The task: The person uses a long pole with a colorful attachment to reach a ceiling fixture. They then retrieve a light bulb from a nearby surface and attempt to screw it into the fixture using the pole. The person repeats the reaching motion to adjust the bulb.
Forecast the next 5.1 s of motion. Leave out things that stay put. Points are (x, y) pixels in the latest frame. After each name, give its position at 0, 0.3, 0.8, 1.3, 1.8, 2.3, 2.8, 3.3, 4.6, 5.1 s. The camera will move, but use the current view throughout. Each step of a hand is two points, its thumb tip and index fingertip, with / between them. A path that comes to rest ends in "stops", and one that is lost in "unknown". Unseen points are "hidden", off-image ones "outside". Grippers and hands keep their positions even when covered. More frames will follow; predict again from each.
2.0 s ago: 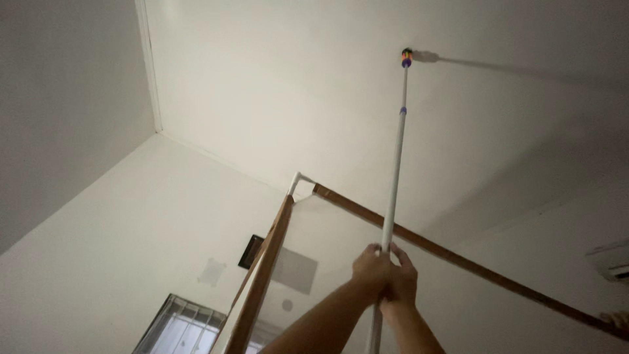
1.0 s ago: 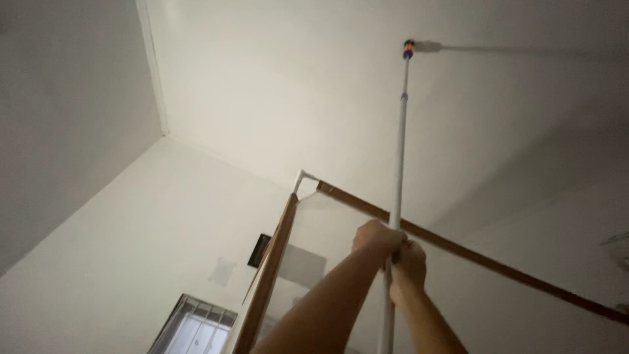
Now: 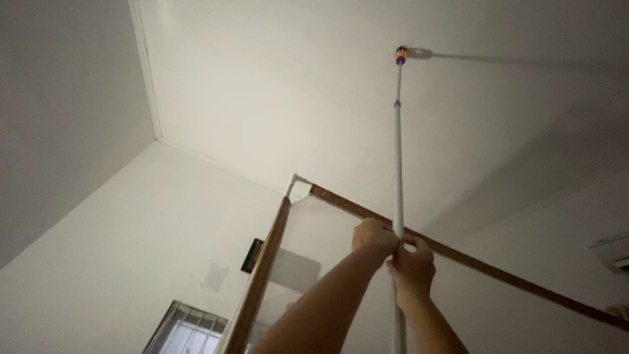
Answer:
left hand: (396, 239)/(392, 238) (397, 244)/(388, 249) (403, 232)/(398, 237) (401, 213)/(396, 220) (420, 214)/(403, 225) (404, 219)/(398, 214) (407, 223)/(400, 229) (408, 221)/(401, 222) (407, 219)/(399, 231) (397, 247)/(388, 241)
right hand: (392, 241)/(400, 243) (380, 256)/(388, 248) (392, 238)/(389, 234) (407, 224)/(395, 229) (404, 217)/(412, 216) (390, 236)/(403, 223) (398, 224)/(396, 225) (398, 228)/(407, 221) (404, 232)/(399, 236) (392, 242)/(400, 232)

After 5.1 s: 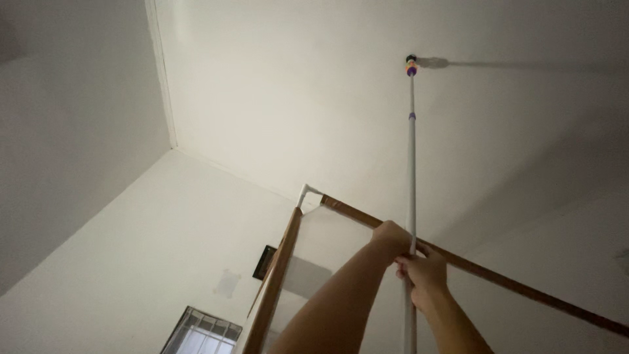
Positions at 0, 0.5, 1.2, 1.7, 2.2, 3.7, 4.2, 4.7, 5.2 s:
left hand: (402, 259)/(393, 253) (411, 229)/(410, 237) (412, 244)/(404, 251) (409, 229)/(412, 237) (408, 222)/(412, 231) (416, 241)/(412, 253) (419, 260)/(421, 264) (428, 251)/(425, 263) (409, 261)/(418, 268)
right hand: (396, 255)/(404, 244) (409, 237)/(404, 237) (419, 235)/(410, 233) (416, 225)/(422, 220) (418, 231)/(422, 216) (409, 216)/(429, 222) (411, 218)/(420, 216) (411, 219)/(428, 219) (424, 231)/(415, 234)

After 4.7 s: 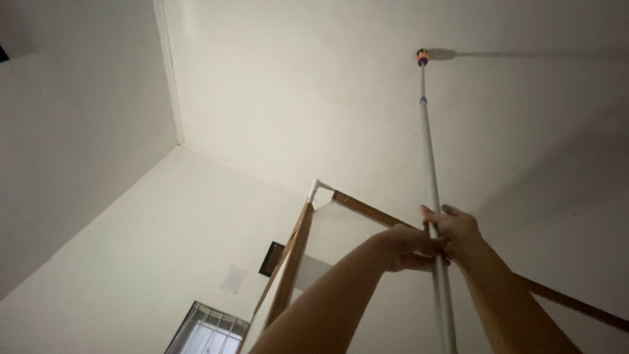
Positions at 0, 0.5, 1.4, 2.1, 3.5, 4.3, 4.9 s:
telescopic bulb-changer pole with orange and yellow cage: (431, 179) (429, 193) (414, 187) (428, 199) (444, 237) (458, 170) (445, 236)
left hand: (443, 241)/(440, 253) (423, 250)/(431, 257) (413, 218)/(414, 234) (428, 302)/(421, 304) (429, 242)/(438, 285) (399, 183)/(428, 271) (379, 266)/outside
right hand: (425, 208)/(442, 209) (438, 221)/(428, 223) (400, 248)/(407, 240) (422, 217)/(417, 224) (474, 208)/(464, 216) (438, 186)/(427, 205) (415, 246)/(420, 273)

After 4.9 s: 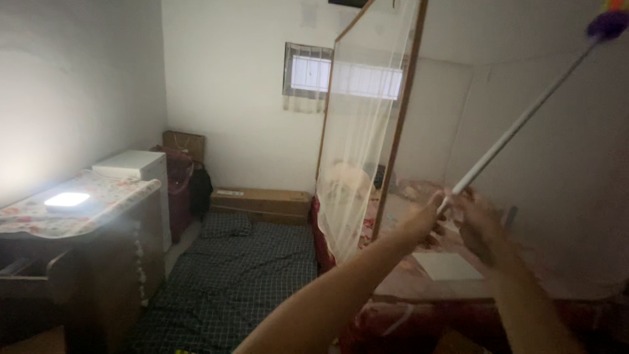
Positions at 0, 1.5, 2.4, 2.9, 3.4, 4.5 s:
telescopic bulb-changer pole with orange and yellow cage: (467, 180) (414, 274) (412, 299) (402, 345) outside outside
white CFL tube bulb: hidden (456, 188) (455, 234) (434, 294) outside outside
left hand: (438, 195)/(444, 221) (400, 302)/(402, 316) (396, 298)/(406, 326) (427, 332)/(410, 310) outside outside
right hand: (450, 194)/(453, 190) (423, 253)/(423, 247) (429, 251)/(466, 226) (417, 309)/(425, 291) (470, 325)/(446, 323) outside

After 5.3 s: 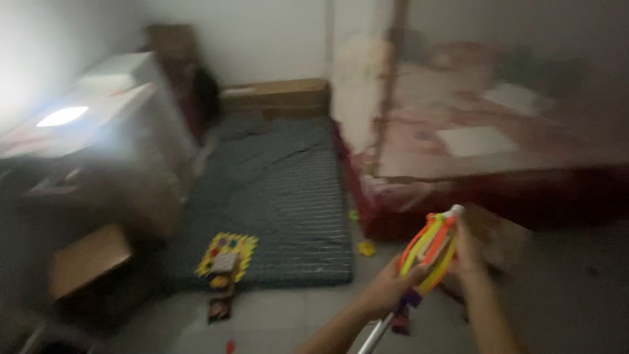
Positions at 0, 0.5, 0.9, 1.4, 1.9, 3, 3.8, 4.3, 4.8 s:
telescopic bulb-changer pole with orange and yellow cage: (415, 285) (315, 281) (256, 302) (182, 333) outside outside outside outside outside
white CFL tube bulb: (438, 236) (315, 234) (244, 254) (133, 277) (103, 330) outside outside outside outside
left hand: (424, 263)/(420, 254) (321, 253)/(324, 252) (248, 276)/(254, 275) (159, 305)/(175, 297) outside outside outside outside outside
right hand: (459, 212)/(435, 217) (353, 204)/(337, 210) (296, 218)/(282, 224) (223, 232)/(220, 239) (222, 273)/(211, 282) outside outside outside outside

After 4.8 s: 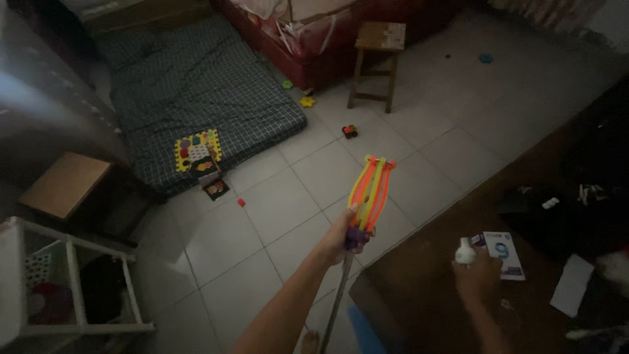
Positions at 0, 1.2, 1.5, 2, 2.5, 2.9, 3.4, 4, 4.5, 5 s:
telescopic bulb-changer pole with orange and yellow cage: (357, 236) (362, 246) stops
white CFL tube bulb: (465, 258) (483, 262) stops
purple and white light bulb box: (500, 255) (503, 246) (517, 241) (419, 227) (406, 232) (396, 235) (390, 236) stops
left hand: (353, 204)/(369, 223) (353, 217)/(370, 232) (352, 224)/(368, 232) (357, 226)/(370, 230) (359, 228)/(372, 241) (356, 228)/(372, 235) (357, 227)/(370, 236) (354, 225)/(367, 231) (360, 229)/(372, 236) (355, 230)/(368, 238)
right hand: (455, 265)/(476, 251) (485, 263)/(513, 248) (496, 258)/(534, 245) (405, 246)/(429, 223) (395, 254)/(421, 221) (405, 231)/(404, 214) (399, 231)/(401, 223) (403, 217)/(400, 211) (419, 231)/(418, 222) (404, 231)/(411, 225)

